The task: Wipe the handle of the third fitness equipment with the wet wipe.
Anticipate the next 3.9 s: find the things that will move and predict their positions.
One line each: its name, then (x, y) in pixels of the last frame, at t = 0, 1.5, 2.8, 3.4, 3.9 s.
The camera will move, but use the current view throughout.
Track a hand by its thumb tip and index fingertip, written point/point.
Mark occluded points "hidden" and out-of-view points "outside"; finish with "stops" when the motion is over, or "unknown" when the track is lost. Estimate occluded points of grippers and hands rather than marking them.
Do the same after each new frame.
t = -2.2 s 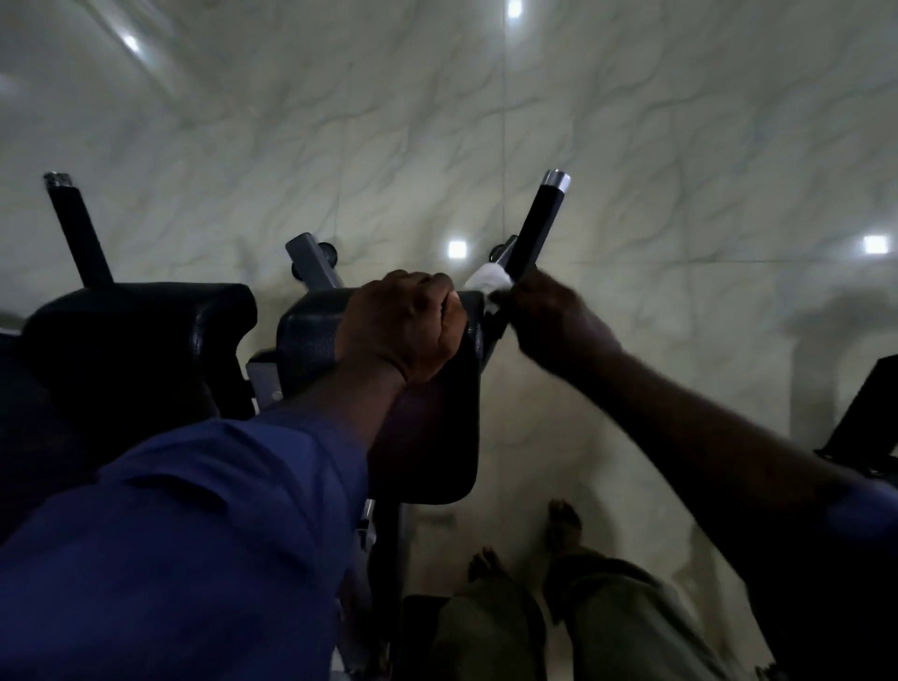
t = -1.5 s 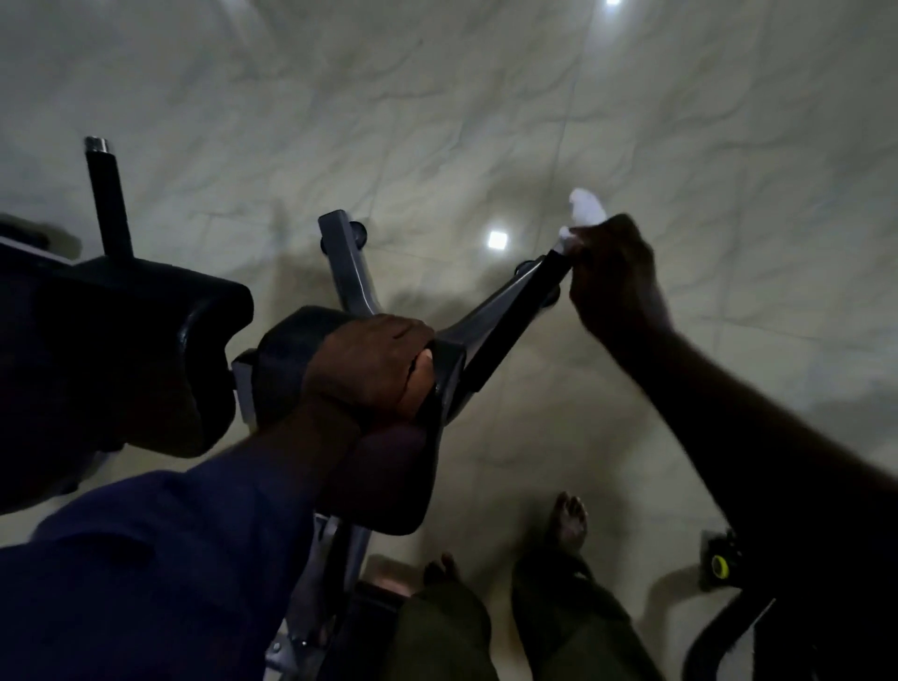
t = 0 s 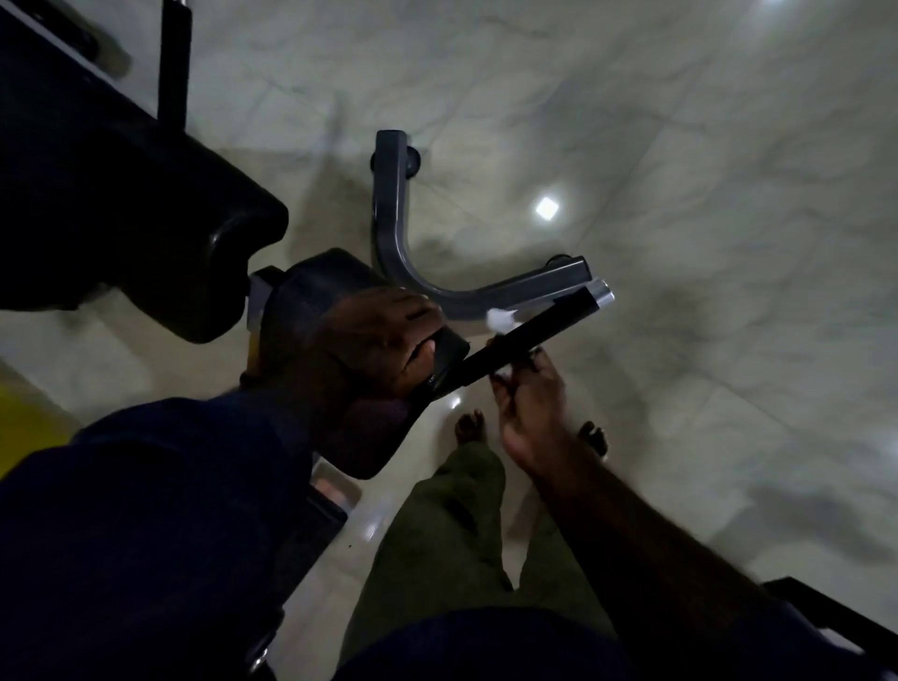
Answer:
white wet wipe: (502, 324) outside outside outside (69, 72)
left hand: (426, 341)/(425, 321) outside outside outside (51, 92)/(74, 161)
right hand: (498, 358)/(495, 343) outside outside outside (62, 61)/(57, 79)

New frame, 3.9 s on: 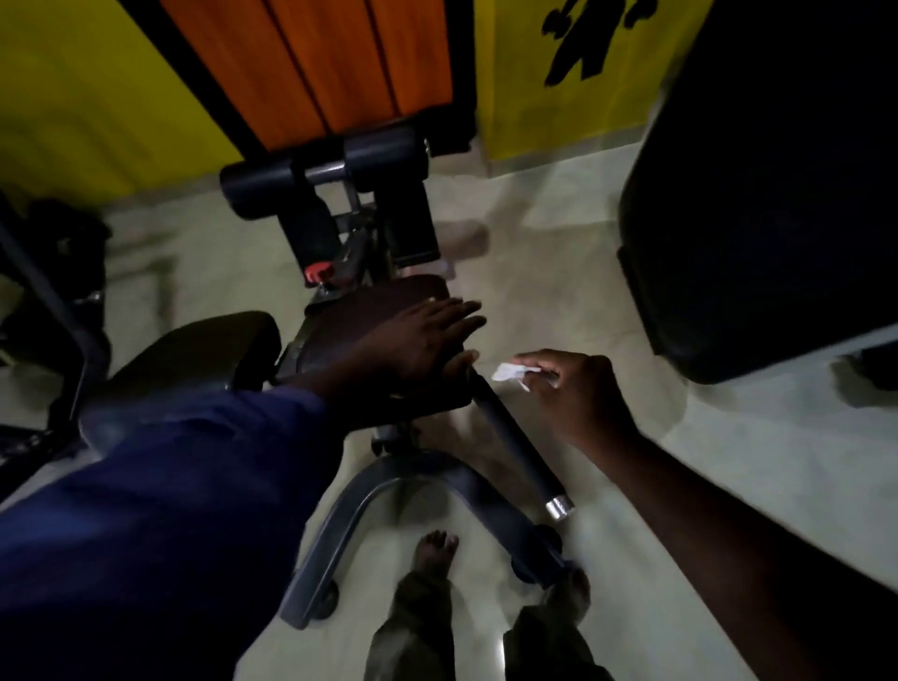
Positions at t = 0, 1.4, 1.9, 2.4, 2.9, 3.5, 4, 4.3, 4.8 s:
white wet wipe: (515, 374) (526, 457) (510, 433) (499, 406) (504, 405) (506, 465) (533, 397) (488, 431) (505, 455)
left hand: (477, 352)/(471, 323) (466, 346)/(460, 320) (468, 346)/(460, 322) (467, 346)/(457, 323) (468, 347)/(457, 322) (468, 347)/(457, 323) (468, 348)/(456, 326) stops
right hand: (527, 376)/(515, 361) (543, 468)/(524, 475) (532, 449)/(511, 451) (504, 413)/(494, 401) (515, 427)/(506, 418) (528, 474)/(520, 474) (534, 395)/(530, 390) (506, 439)/(492, 439) (507, 457)/(506, 455)

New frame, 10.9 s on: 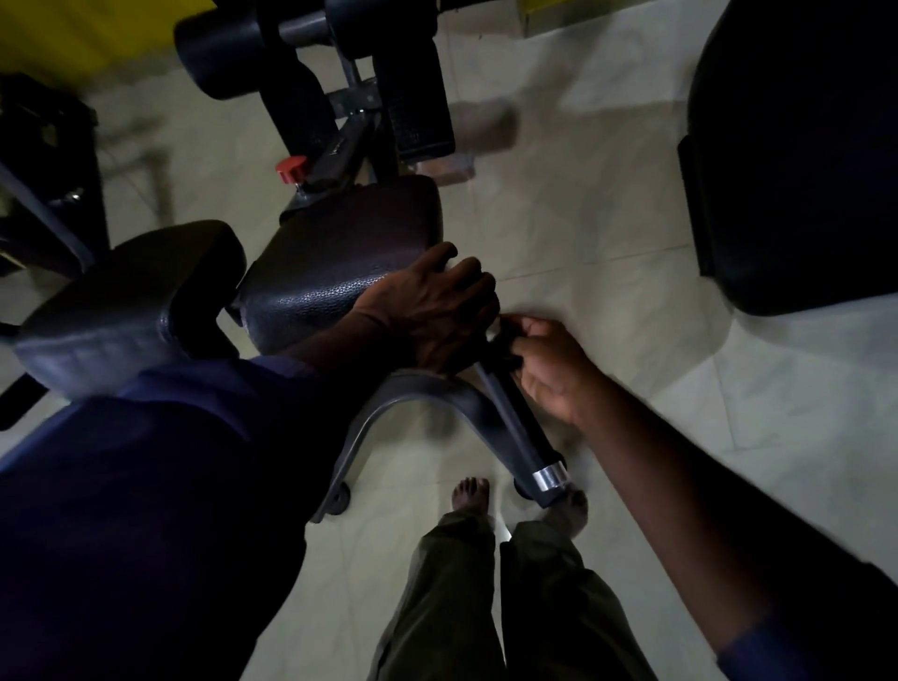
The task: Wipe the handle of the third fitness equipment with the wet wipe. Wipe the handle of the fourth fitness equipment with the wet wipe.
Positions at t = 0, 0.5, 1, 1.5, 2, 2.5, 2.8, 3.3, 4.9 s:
white wet wipe: (494, 330) (487, 375) outside hidden hidden hidden hidden hidden hidden
right hand: (502, 365)/(490, 350) (516, 395)/(503, 375) outside unknown

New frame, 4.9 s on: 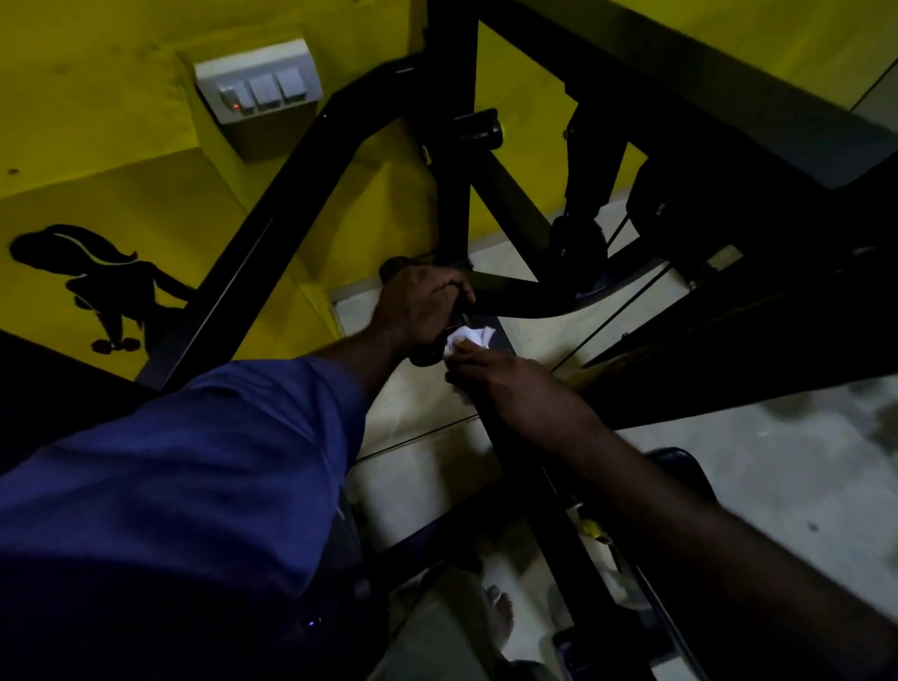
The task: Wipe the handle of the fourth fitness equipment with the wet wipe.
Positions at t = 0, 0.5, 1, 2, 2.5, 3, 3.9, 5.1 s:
white wet wipe: hidden (532, 395) (502, 474) (502, 421) (525, 469) (554, 530) (470, 419) outside
left hand: (454, 284)/(470, 301) (465, 293)/(471, 303) (467, 299)/(473, 306) (485, 306)/(464, 315) (489, 324)/(489, 320) (492, 322)/(485, 328) (489, 327)/(475, 333) (563, 491)/(542, 421)

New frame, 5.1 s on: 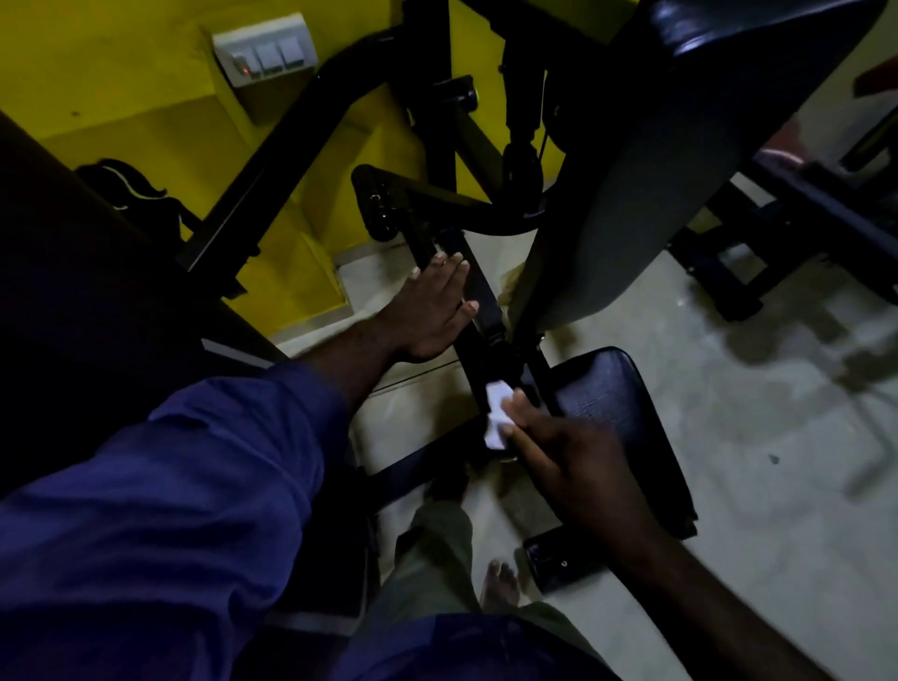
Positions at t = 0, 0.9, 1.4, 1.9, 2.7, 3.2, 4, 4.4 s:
white wet wipe: (498, 414) (433, 305) (463, 312) (452, 345) (522, 461) (518, 440) (516, 427) (484, 441)
left hand: (469, 303)/(459, 262) (432, 259)/(446, 248) (438, 263)/(449, 252) (435, 275)/(442, 262) (545, 338)/(539, 328) stops
right hand: (512, 432)/(509, 409) (460, 288)/(438, 293) (466, 320)/(461, 325) (466, 342)/(448, 319) (539, 448)/(516, 435) (507, 403)/(497, 421) (535, 443)/(528, 401) (525, 465)/(484, 438)

